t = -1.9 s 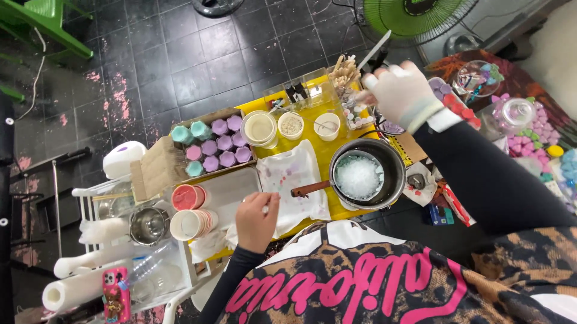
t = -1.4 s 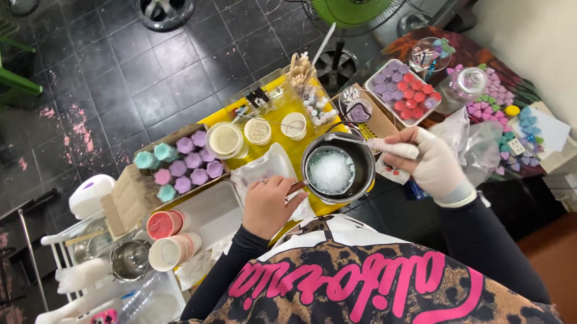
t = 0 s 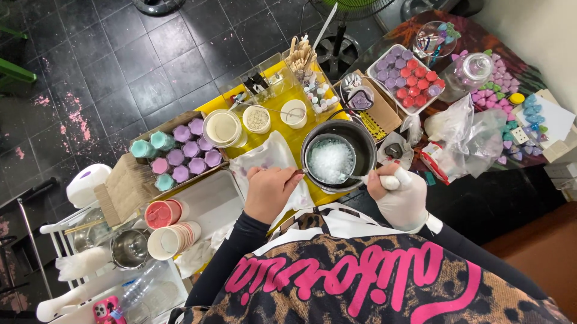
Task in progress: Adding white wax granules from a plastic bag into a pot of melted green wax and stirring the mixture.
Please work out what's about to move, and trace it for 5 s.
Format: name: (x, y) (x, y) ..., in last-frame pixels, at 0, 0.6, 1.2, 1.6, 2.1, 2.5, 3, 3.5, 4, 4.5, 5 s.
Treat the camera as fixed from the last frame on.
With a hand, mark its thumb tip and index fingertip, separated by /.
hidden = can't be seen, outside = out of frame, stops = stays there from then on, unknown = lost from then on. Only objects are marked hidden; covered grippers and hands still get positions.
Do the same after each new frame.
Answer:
metal stirring utensil with white handle: (368, 179) (360, 166) (353, 184) (333, 169) (350, 149) (355, 165) (360, 169) (355, 160) (363, 159) (362, 164) (357, 157)
right hand: (370, 175)/(376, 180) (356, 170)/(358, 163) (350, 186)/(356, 183) (329, 174)/(332, 169) (344, 153)/(351, 149) (350, 167)/(359, 164) (361, 162)/(363, 163) (351, 170)/(352, 160) (364, 148)/(366, 151) (360, 161)/(370, 161) (352, 154)/(356, 156)

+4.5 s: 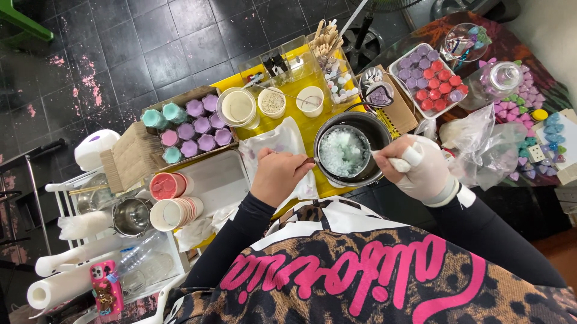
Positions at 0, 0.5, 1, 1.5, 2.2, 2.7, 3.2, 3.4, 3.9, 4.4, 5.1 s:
metal stirring utensil with white handle: (379, 157) (374, 150) (366, 156) (380, 146) (364, 157) (383, 147) (372, 149) (369, 150) (377, 155) (371, 148) (379, 150)
right hand: (377, 154)/(387, 155) (368, 146)/(373, 149) (360, 160)/(365, 153) (383, 132)/(380, 141) (359, 162)/(365, 157) (389, 131)/(387, 138) (369, 149)/(378, 148) (363, 159)/(368, 150) (381, 142)/(385, 149) (370, 146)/(376, 146) (379, 139)/(383, 145)

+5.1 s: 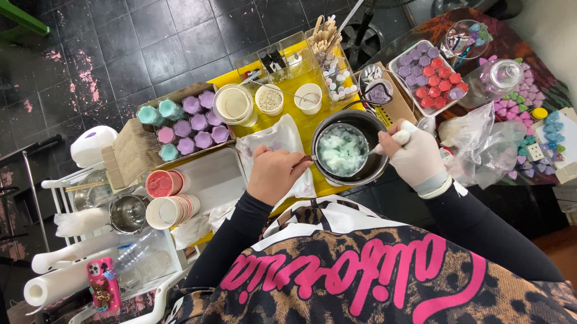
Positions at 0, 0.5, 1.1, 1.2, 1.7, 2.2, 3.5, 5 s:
metal stirring utensil with white handle: (380, 148) (377, 154) (369, 156) (365, 154) (376, 155) (377, 156) (369, 148) (367, 160)
right hand: (379, 138)/(384, 144) (384, 143)/(386, 147) (366, 161)/(372, 154) (360, 163)/(366, 153) (375, 145)/(384, 148) (373, 157)/(379, 153) (367, 157)/(373, 149) (362, 164)/(368, 160)

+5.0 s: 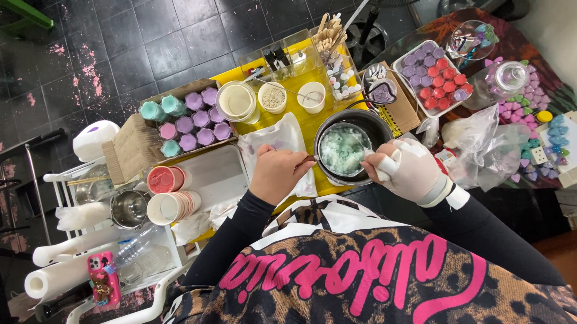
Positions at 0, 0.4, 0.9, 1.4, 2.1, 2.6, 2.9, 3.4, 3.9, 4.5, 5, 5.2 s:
metal stirring utensil with white handle: (369, 159) (378, 148) (378, 159) (381, 158) (376, 148) (370, 156) (374, 153) (379, 156) (378, 151) (377, 145) (369, 150) (372, 150)
right hand: (364, 164)/(370, 160) (373, 151)/(383, 153) (371, 157)/(385, 157) (380, 152)/(391, 152) (372, 153)/(382, 149) (371, 146)/(376, 153) (377, 153)/(383, 153) (379, 166)/(384, 158) (380, 139)/(382, 146) (376, 144)/(387, 144) (367, 148)/(376, 151) (372, 148)/(384, 149)

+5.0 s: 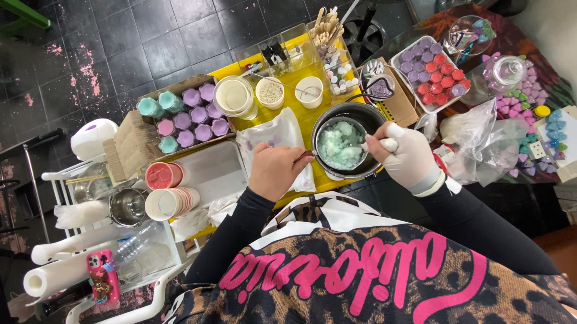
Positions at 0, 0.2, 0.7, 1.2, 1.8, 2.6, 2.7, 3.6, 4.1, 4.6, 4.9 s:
metal stirring utensil with white handle: (368, 146) (371, 145) (362, 138) (376, 145) (371, 147) (363, 148) (362, 144) (379, 149) (365, 138) (378, 145) (382, 143)
right hand: (367, 144)/(375, 146) (371, 144)/(383, 144) (360, 143)/(360, 135) (376, 132)/(380, 140) (370, 144)/(382, 147) (361, 161)/(365, 151) (364, 159)/(362, 149) (384, 137)/(389, 145) (358, 146)/(369, 144) (376, 129)/(382, 136) (389, 127)/(392, 135)

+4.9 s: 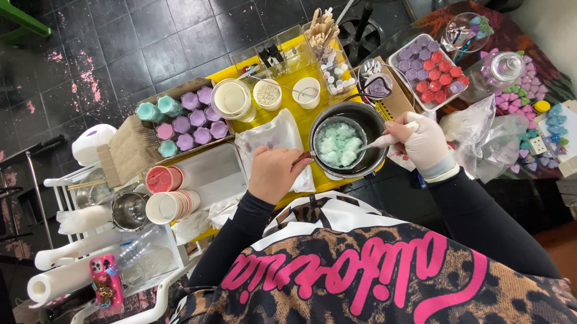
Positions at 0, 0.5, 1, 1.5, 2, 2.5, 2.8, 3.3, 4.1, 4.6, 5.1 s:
metal stirring utensil with white handle: (382, 141) (368, 138) (379, 144) (380, 136) (371, 147) (378, 139) (381, 148) (370, 141) (375, 139) (343, 165) (358, 125)
right hand: (389, 125)/(391, 134) (361, 148)/(369, 141) (380, 126)/(384, 137) (390, 124)/(394, 133) (369, 154)/(376, 150) (372, 139)/(391, 144) (380, 134)/(387, 143) (370, 149)/(378, 139) (369, 140)/(382, 138) (333, 178)/(341, 173) (347, 128)/(362, 127)

